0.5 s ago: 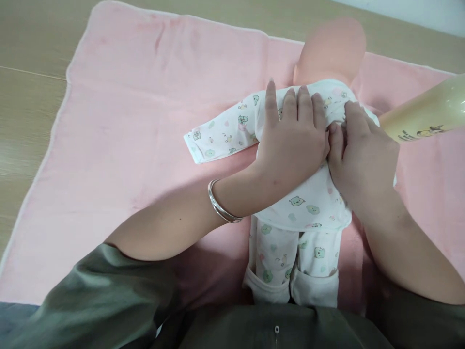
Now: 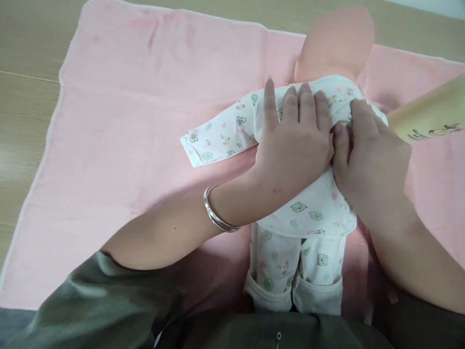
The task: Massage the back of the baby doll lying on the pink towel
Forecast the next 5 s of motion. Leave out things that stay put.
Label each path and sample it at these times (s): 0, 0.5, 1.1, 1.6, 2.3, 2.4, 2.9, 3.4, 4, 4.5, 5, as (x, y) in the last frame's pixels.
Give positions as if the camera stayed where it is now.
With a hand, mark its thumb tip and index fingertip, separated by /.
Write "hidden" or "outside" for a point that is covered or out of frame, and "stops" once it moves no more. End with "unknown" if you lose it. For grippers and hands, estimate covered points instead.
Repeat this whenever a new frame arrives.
left hand: (328, 129)/(320, 92) (328, 130)/(320, 95) (329, 131)/(322, 99) (327, 133)/(320, 97) (323, 136)/(323, 93) (324, 136)/(324, 92) (327, 135)/(327, 95) (325, 136)/(331, 96) (326, 138)/(336, 95) (322, 133)/(328, 91) (321, 132)/(325, 91)
right hand: (340, 129)/(343, 110) (341, 128)/(340, 104) (340, 129)/(343, 104) (335, 137)/(345, 109) (334, 142)/(351, 106) (333, 144)/(351, 106) (335, 132)/(340, 103) (334, 146)/(350, 107) (331, 134)/(338, 97) (326, 130)/(334, 95) (325, 129)/(334, 95)

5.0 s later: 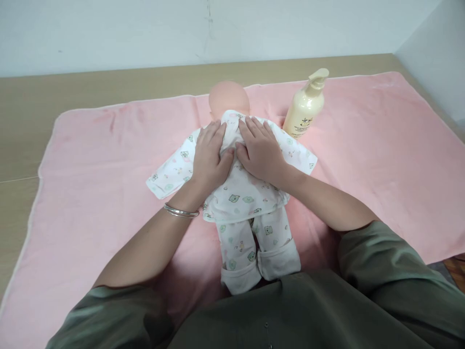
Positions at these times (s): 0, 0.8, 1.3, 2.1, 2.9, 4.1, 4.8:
left hand: (234, 148)/(229, 124) (236, 147)/(231, 123) (235, 149)/(225, 126) (235, 147)/(225, 124) (239, 149)/(233, 127) (253, 74)/(293, 86) (188, 104)/(254, 97)
right hand: (240, 145)/(238, 124) (240, 145)/(238, 123) (240, 151)/(237, 128) (241, 147)/(235, 125) (242, 141)/(239, 122) (293, 77)/(287, 87) (220, 134)/(217, 100)

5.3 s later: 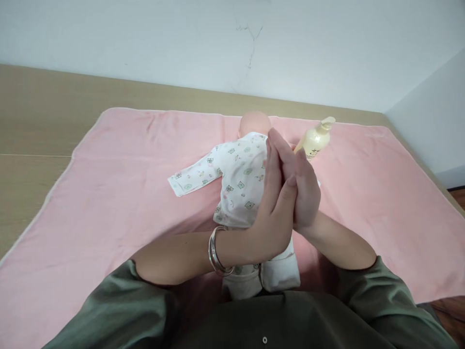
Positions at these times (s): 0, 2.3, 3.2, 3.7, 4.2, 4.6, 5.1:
left hand: (289, 171)/(283, 139) (252, 129)/(257, 122) (245, 156)/(250, 145) (251, 158)/(252, 142) stops
right hand: (294, 149)/(268, 129) (256, 155)/(242, 140) (255, 168)/(252, 154) (258, 164)/(256, 146) (260, 159)/(261, 144) (258, 161)/(256, 146) (258, 160)/(256, 143)

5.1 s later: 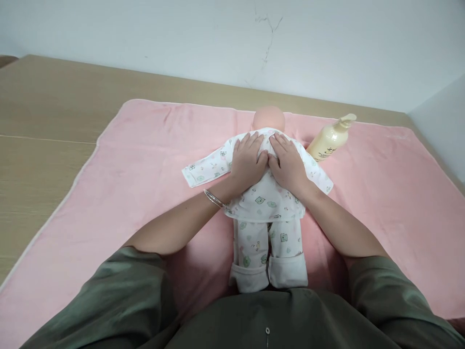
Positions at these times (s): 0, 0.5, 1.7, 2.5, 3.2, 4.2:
right hand: (271, 155)/(269, 138) (271, 155)/(267, 138) (271, 157)/(269, 140) (274, 159)/(275, 144) (275, 160)/(276, 145) (275, 155)/(274, 141)

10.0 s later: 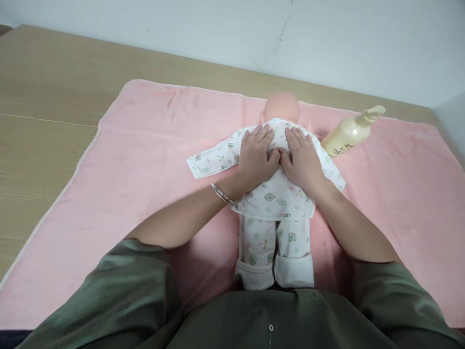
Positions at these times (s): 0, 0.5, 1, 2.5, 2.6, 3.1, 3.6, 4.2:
right hand: (282, 150)/(284, 130) (282, 150)/(284, 130) (282, 150)/(285, 132) (282, 151)/(274, 133) (281, 151)/(274, 133) (283, 152)/(273, 138) stops

